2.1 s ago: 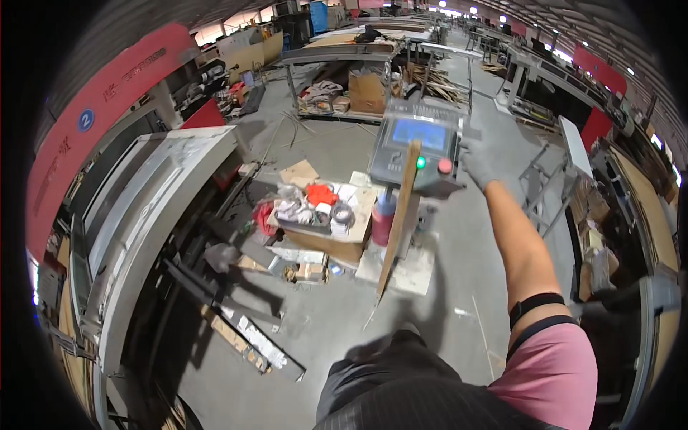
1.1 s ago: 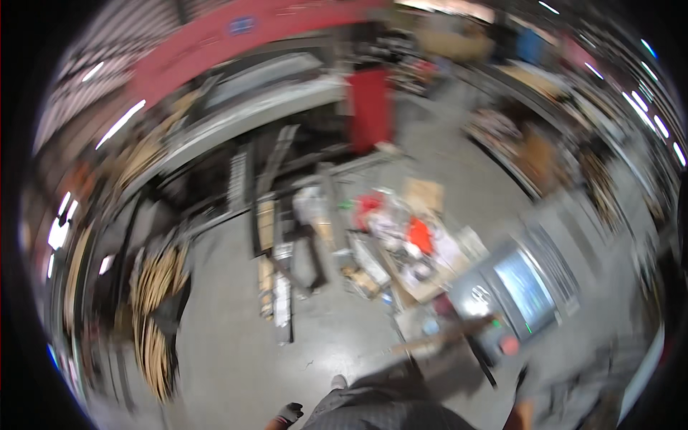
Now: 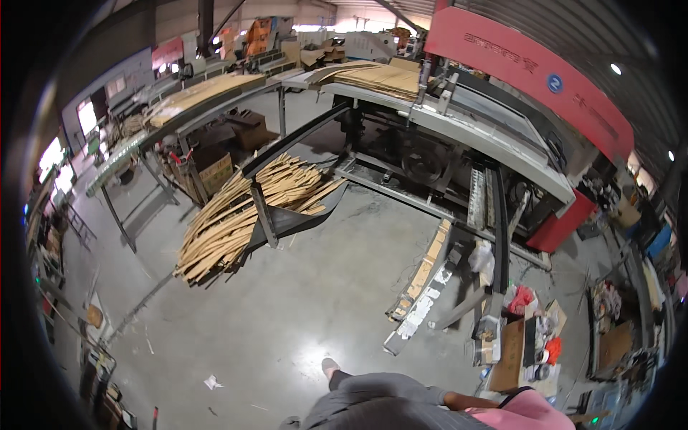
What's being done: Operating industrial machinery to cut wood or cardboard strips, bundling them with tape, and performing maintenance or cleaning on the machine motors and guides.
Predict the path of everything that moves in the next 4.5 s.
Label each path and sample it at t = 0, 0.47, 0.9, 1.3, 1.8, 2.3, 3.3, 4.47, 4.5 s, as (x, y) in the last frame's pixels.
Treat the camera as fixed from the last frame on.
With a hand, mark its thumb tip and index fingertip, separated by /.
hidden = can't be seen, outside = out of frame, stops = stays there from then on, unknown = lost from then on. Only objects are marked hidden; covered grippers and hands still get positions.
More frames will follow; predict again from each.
left hand: (298, 416)/(296, 413) (278, 409)/(280, 410) (225, 363)/(228, 363) (215, 341)/(218, 341) (225, 317)/(226, 321) (233, 259)/(233, 263) (267, 177)/(268, 172) (355, 150)/(364, 140) (355, 149)/(364, 140)
right hand: (416, 401)/(419, 395) (399, 363)/(395, 360) (351, 370)/(356, 370) (316, 369)/(323, 371) (342, 332)/(348, 334) (387, 213)/(400, 204) (380, 160)/(390, 155) (380, 149)/(393, 150) (383, 148)/(396, 150)

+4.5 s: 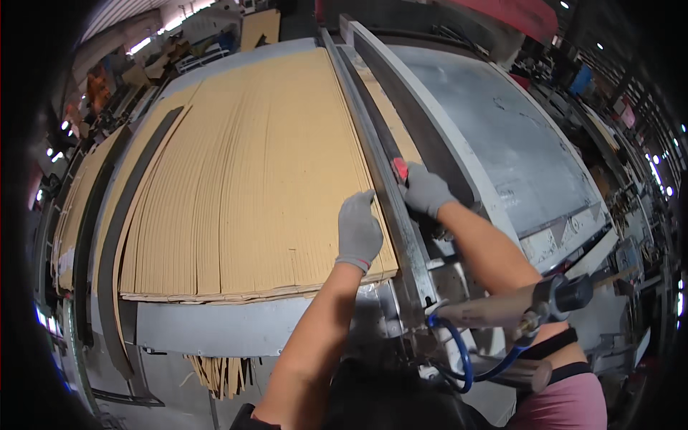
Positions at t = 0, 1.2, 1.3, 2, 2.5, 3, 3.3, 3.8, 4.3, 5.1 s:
long dark metal bar with red end: (371, 107) (570, 344) (575, 355) (506, 362) (458, 285) (450, 317) stops
left hand: (368, 215)/(372, 193) (578, 413)/(575, 415) (586, 407)/(585, 400) (491, 355)/(494, 361) (452, 382)/(451, 369) (459, 385)/(461, 373) (566, 355)/(568, 347) (587, 288)/(591, 266) (587, 272)/(583, 261) (532, 386)/(522, 384)
right hand: (400, 188)/(412, 177) outside outside outside (446, 331)/(444, 329) (459, 390)/(456, 388) (551, 394)/(550, 395) (635, 298)/(635, 298) (631, 288)/(634, 282) (578, 351)/(570, 344)

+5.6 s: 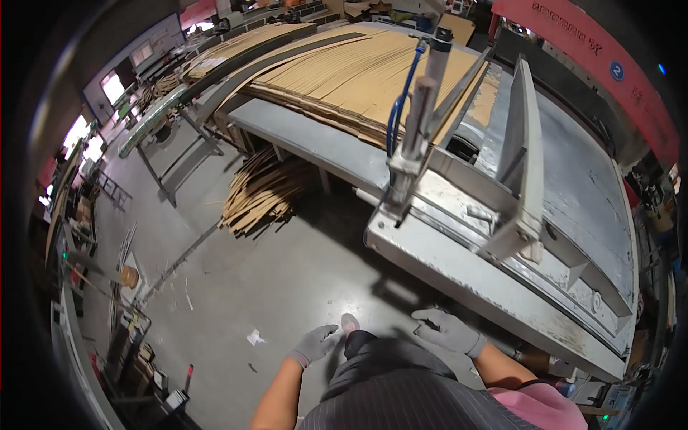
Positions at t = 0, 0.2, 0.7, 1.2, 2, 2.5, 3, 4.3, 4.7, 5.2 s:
bundle of long cut cardboard strips: hidden hidden (441, 99) (441, 99) (441, 99) (441, 99) (433, 103) (253, 242) (200, 296) (171, 196)
left hand: (335, 337)/(333, 327) (307, 310)/(307, 303) (309, 190)/(320, 196) (402, 127)/(409, 118) (395, 142)/(410, 123) (374, 146)/(392, 128) (392, 136)/(407, 129) (301, 232)/(328, 269) (221, 342)/(222, 365) (182, 237)/(191, 240)
right hand: (421, 333)/(417, 317) (399, 273)/(391, 263) (485, 172)/(489, 167) (462, 142)/(449, 157) (439, 145)/(434, 151) (467, 177)/(471, 186) (410, 174)/(417, 184) (166, 408)/(185, 403) (148, 364)/(169, 366) (150, 265)/(171, 272)

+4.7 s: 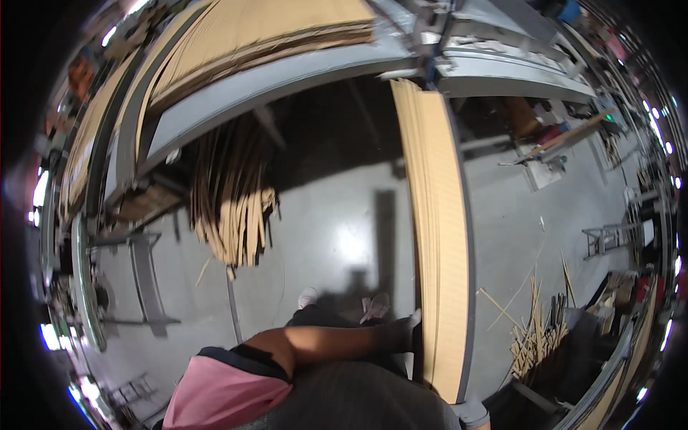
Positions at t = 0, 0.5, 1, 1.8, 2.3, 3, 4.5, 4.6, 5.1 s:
bundle of long cut cardboard strips: (441, 242) (167, 275) (149, 206) (135, 209) (127, 225) (131, 213) (213, 173) (208, 170) hidden
pile of scrap cardboard strips: (233, 193) (233, 193) (233, 193) (233, 193) (233, 193) (233, 193) (224, 179) (218, 176) (212, 180)
left hand: (424, 304)/(447, 316) (257, 302)/(265, 293) (182, 218)/(195, 215) (183, 245)/(187, 245) (133, 288)/(138, 285) (156, 229)/(168, 232) (217, 186)/(219, 179) (218, 183)/(219, 178) (202, 184)/(204, 174)
right hand: (444, 405)/(438, 382) (284, 365)/(299, 339) (188, 229)/(202, 215) (182, 252)/(207, 235) (189, 275)/(201, 269) (159, 263)/(175, 240) (249, 184)/(261, 179) (242, 187)/(249, 180) (248, 190)/(260, 187)

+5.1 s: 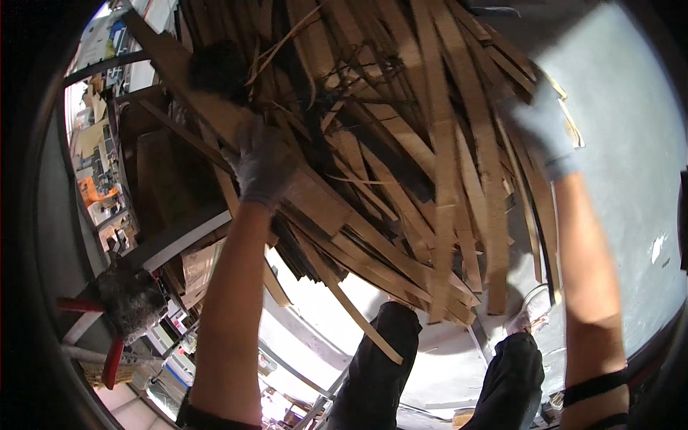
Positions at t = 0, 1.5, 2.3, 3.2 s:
pile of scrap cardboard strips: (376, 150) (320, 165) (297, 233) (412, 123)
left hand: (295, 157)/(283, 130) (263, 233)/(266, 215) (220, 263)/(228, 238) outside/(475, 414)
right hand: (492, 97)/(511, 73) (278, 235)/(265, 172) (332, 156)/(315, 101) outside/(518, 429)

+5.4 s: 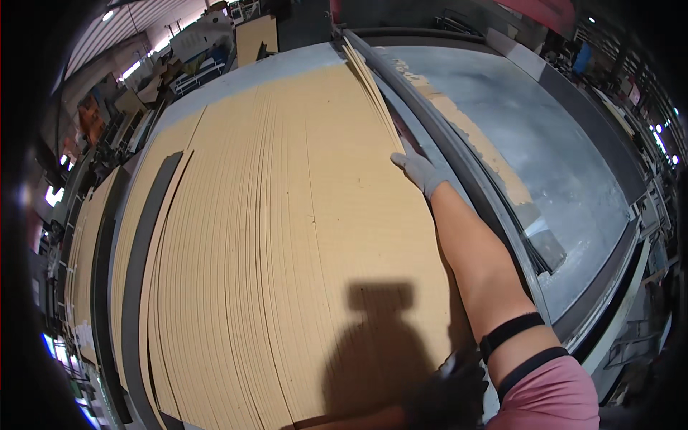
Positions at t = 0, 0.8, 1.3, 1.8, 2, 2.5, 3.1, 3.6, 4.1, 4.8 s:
taped stack of dark guide strips with torn tan paper: (486, 159) (484, 149) (462, 210) hidden hidden hidden hidden hidden hidden hidden
left hand: (462, 368)/(480, 361) (474, 298)/(462, 267) (473, 300)/(455, 258) outside outside outside outside outside (109, 388)/(104, 380) (92, 332)/(84, 315)
right hand: (390, 155)/(393, 145) (497, 197)/(511, 164) (498, 226)/(487, 224) (290, 314)/(273, 275) outside outside (130, 420)/(133, 417) outside/(141, 429) outside (122, 411)/(135, 413)

